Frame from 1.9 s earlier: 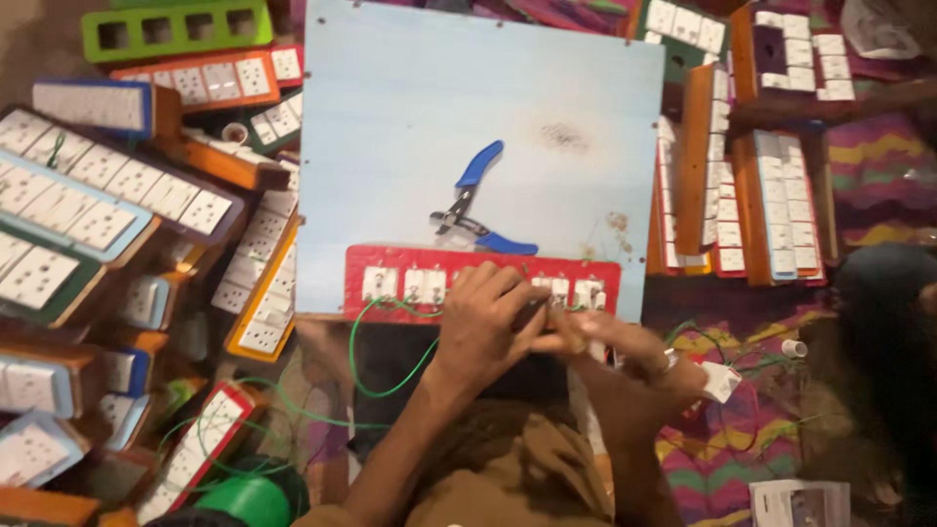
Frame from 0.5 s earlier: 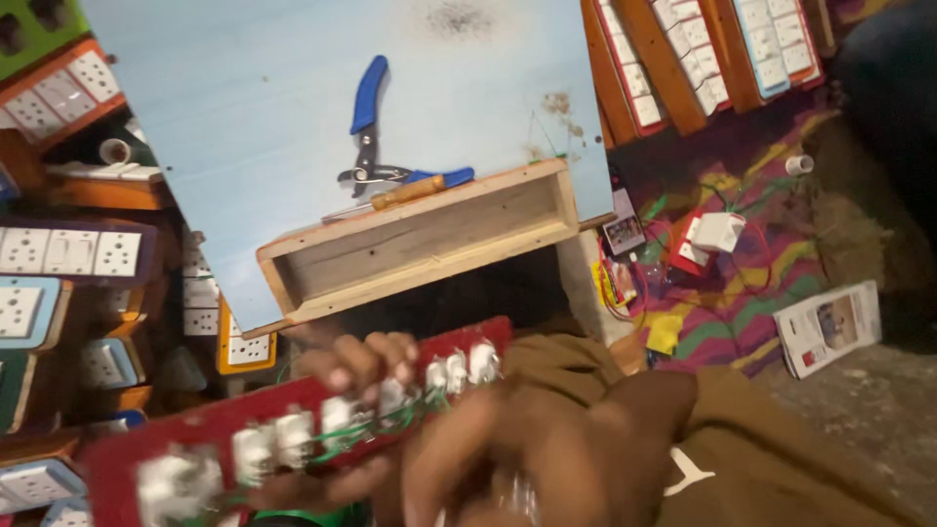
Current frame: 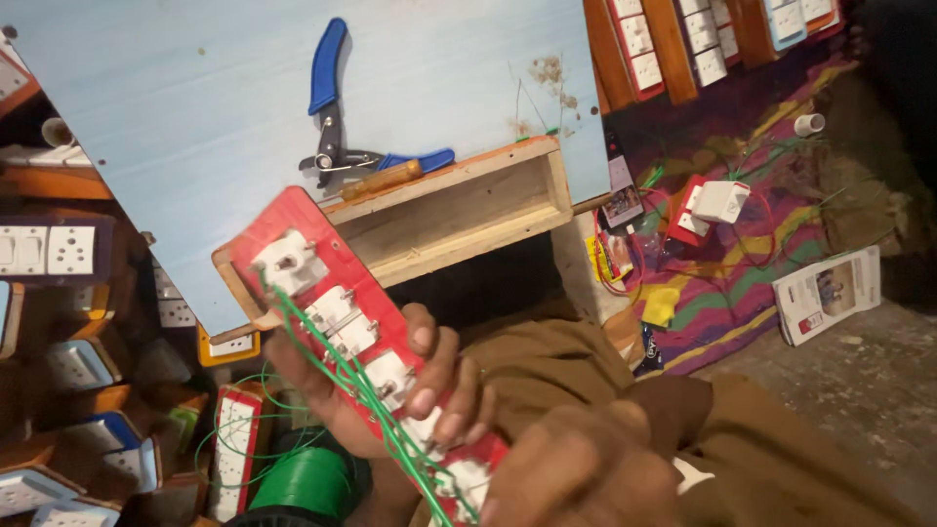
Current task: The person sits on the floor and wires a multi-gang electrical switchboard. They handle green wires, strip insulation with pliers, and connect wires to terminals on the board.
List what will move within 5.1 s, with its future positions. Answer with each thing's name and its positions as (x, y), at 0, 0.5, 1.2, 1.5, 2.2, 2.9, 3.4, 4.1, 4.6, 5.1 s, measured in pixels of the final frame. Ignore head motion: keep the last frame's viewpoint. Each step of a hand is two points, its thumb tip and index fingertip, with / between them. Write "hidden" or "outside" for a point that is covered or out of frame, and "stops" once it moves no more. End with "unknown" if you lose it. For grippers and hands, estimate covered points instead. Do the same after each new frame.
red switchboard panel: (373, 366) (441, 355) (404, 330) (396, 228) (356, 229) (394, 197) (386, 231) (383, 201) (373, 204) (363, 188)
left hand: (263, 353)/(417, 347) (314, 391)/(453, 324) (358, 360)/(495, 307) (275, 270)/(347, 251) (349, 325)/(363, 284) (366, 243)/(357, 219) (381, 249)/(366, 222) (397, 254)/(373, 233) (400, 257)/(385, 242) (424, 282)/(411, 296)
right hand: outside/(537, 524) (569, 411)/(474, 366) (728, 361)/(519, 318) (559, 417)/(498, 278) (488, 271)/(517, 165) (496, 265)/(529, 158) (495, 276)/(505, 182) (490, 273)/(486, 151) (484, 276)/(478, 158) (471, 267)/(455, 153)

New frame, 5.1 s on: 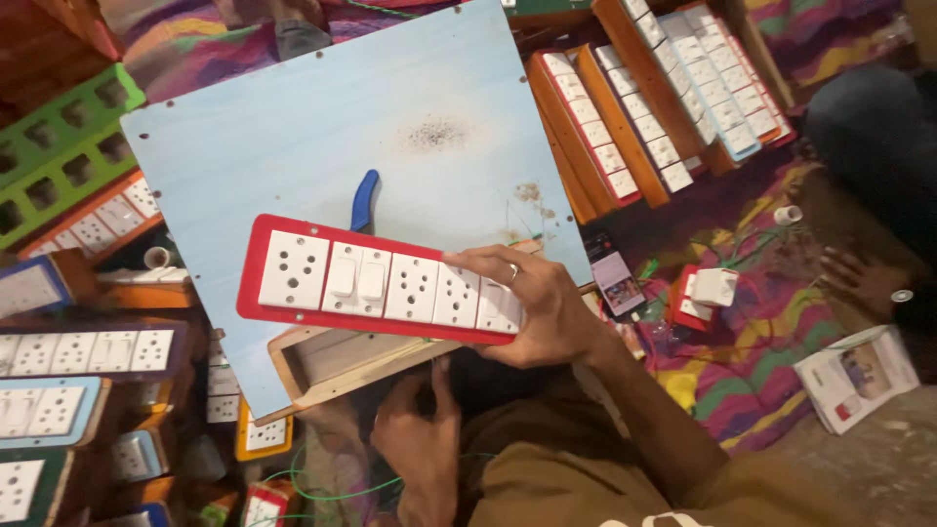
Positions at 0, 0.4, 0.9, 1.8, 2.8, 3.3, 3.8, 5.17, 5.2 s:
red switchboard panel: (388, 284) (385, 351) (407, 326) (360, 217) outside hidden hidden hidden hidden
wooden switchboard box: (381, 351) (381, 351) (399, 344) (301, 286) outside hidden hidden hidden hidden
dark green switchboard panel: hidden hidden hidden hidden (426, 241) (401, 317) (393, 315) (344, 271) (342, 271)
wooden switchboard box: hidden hidden hidden hidden (405, 283) (380, 352) (370, 363) (339, 347) (339, 347)
left hand: (438, 361)/(428, 374) (447, 414)/(441, 423) (462, 352)/(386, 279) (411, 271)/(313, 219) outside (181, 434)/(79, 444) (364, 384)/(236, 324) (320, 318)/(233, 300) (313, 314)/(233, 299)
right hand: (471, 342)/(452, 256) (472, 371)/(418, 316) (525, 264)/(537, 195) (642, 268)/(667, 192) (474, 275)/(457, 223) (437, 361)/(390, 290) (494, 251)/(499, 200) (455, 323)/(422, 324) (455, 323)/(423, 325)

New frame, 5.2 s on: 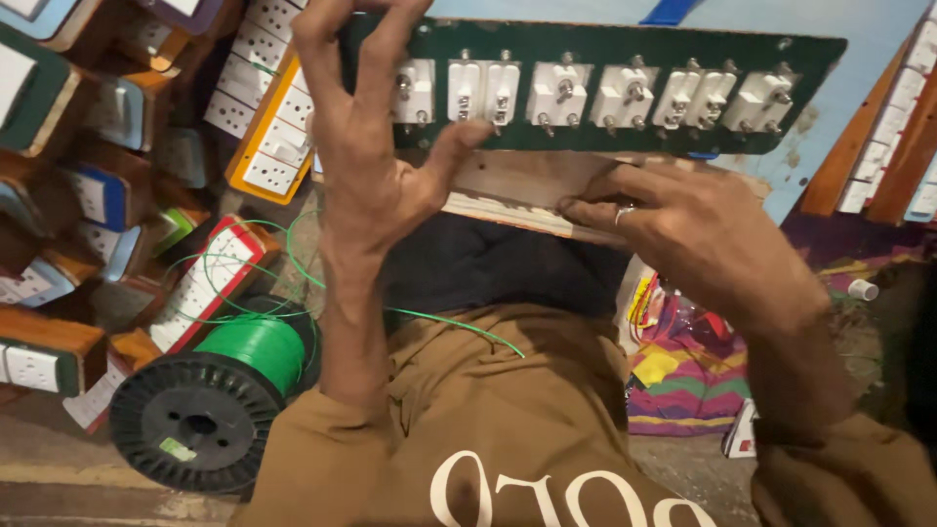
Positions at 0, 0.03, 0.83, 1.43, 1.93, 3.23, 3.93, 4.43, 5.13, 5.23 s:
dark green switchboard panel: (586, 88) (584, 87) (581, 97) (580, 92) (578, 93) (581, 94) (581, 95) (578, 100) (530, 103) (515, 99)
left hand: (488, 124)/(415, 14) (486, 114)/(415, 14) (455, 78)/(426, 17) (456, 90)/(424, 21) (458, 90)/(422, 20) (458, 78)/(430, 29) (455, 84)/(430, 28) (448, 91)/(428, 34) (395, 106)/(388, 61) (395, 102)/(376, 72)
right hand: (613, 233)/(572, 207) (611, 233)/(570, 208) (716, 159)/(736, 147) (728, 108)/(760, 103) (723, 97)/(744, 117) (740, 244)/(677, 218) (698, 117)/(718, 101) (682, 114)/(702, 128) (696, 146)/(740, 159) (708, 139)/(752, 135)

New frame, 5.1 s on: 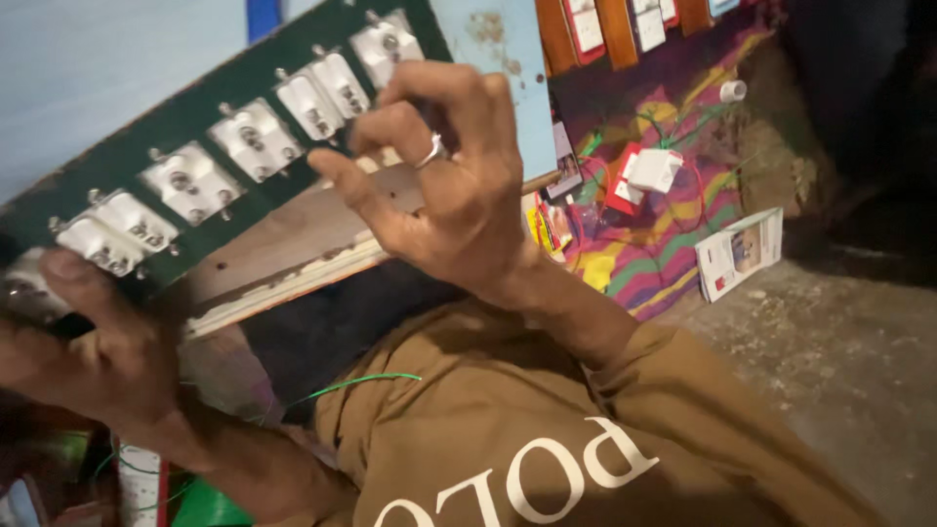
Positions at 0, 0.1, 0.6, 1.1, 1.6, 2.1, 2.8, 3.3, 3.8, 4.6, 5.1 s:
dark green switchboard panel: (220, 164) (215, 165) (218, 164) (222, 167) (216, 160) (212, 163) (205, 158) (189, 164) (181, 160) (192, 160) (206, 163)
left hand: (64, 265)/(7, 239) (77, 254)/(21, 247) (54, 271)/outside (52, 261)/outside (70, 241)/(1, 206) (67, 234)/outside (66, 234)/outside (56, 240)/outside (50, 247)/outside (51, 247)/outside (57, 257)/outside
right hand: (307, 146)/(352, 133) (318, 131)/(330, 112) (301, 122)/(321, 110) (302, 120)/(319, 111) (280, 105)/(331, 116) (274, 91)/(320, 93) (329, 110)/(346, 95) (305, 126)/(318, 108) (302, 129)/(315, 110) (283, 107)/(320, 106) (287, 151)/(345, 137)

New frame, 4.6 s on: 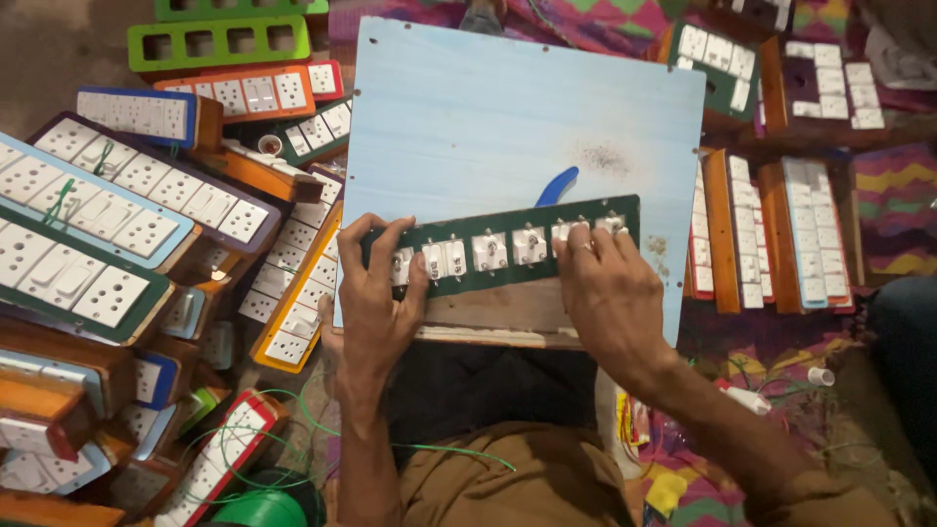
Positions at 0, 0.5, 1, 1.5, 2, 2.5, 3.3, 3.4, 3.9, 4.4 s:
dark green switchboard panel: (505, 249) (498, 254) (481, 255) (437, 260) (492, 258) (511, 250) (505, 253) (506, 253) (482, 259) (442, 264)
left hand: (419, 258)/(406, 221) (399, 265)/(395, 237) (400, 270)/(393, 238) (361, 283)/(343, 271) (408, 262)/(409, 238) (419, 257)/(409, 231) (416, 259)/(407, 231) (414, 263)/(407, 234) (390, 276)/(384, 247) (361, 284)/(357, 282)
right hand: (556, 245)/(574, 252) (546, 265)/(572, 272) (777, 285)/(768, 271) (782, 349)/(792, 347) (800, 323)/(804, 323) (588, 255)/(594, 244) (570, 242)/(588, 261) (567, 234)/(585, 252) (808, 276)/(786, 292) (768, 334)/(775, 332)

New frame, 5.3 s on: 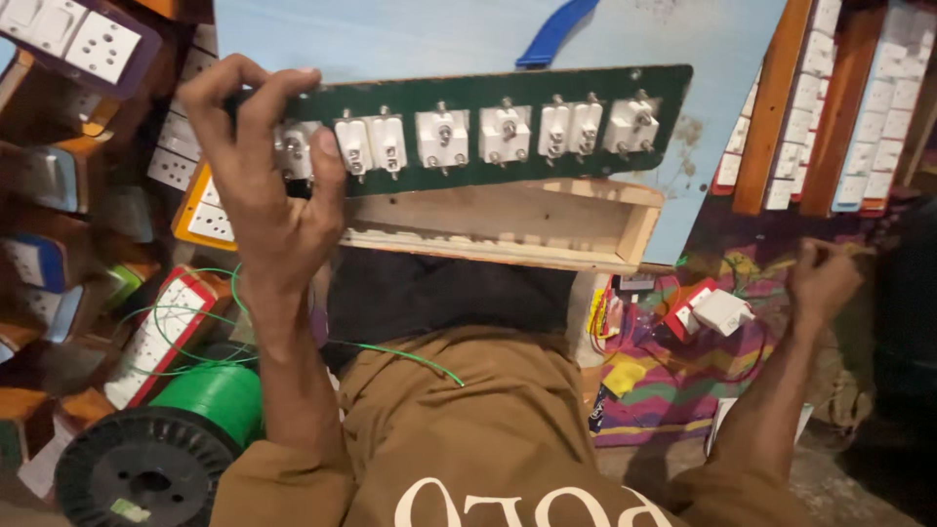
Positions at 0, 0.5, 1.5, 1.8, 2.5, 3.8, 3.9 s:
dark green switchboard panel: (468, 132) (452, 130) (436, 137) (441, 138) (443, 138) (401, 134) (401, 134)
left hand: (327, 131)/(308, 85) (319, 138)/(294, 82) (316, 142)/(288, 90) (297, 143)/(285, 93) (288, 151)/(278, 100) (259, 159)/(223, 134) (259, 168)/(227, 135)
right hand: (806, 219)/(806, 214) (508, 229)/(523, 208) (367, 153)/(402, 157) (367, 157)/(401, 157) (379, 149)/(395, 138) unknown

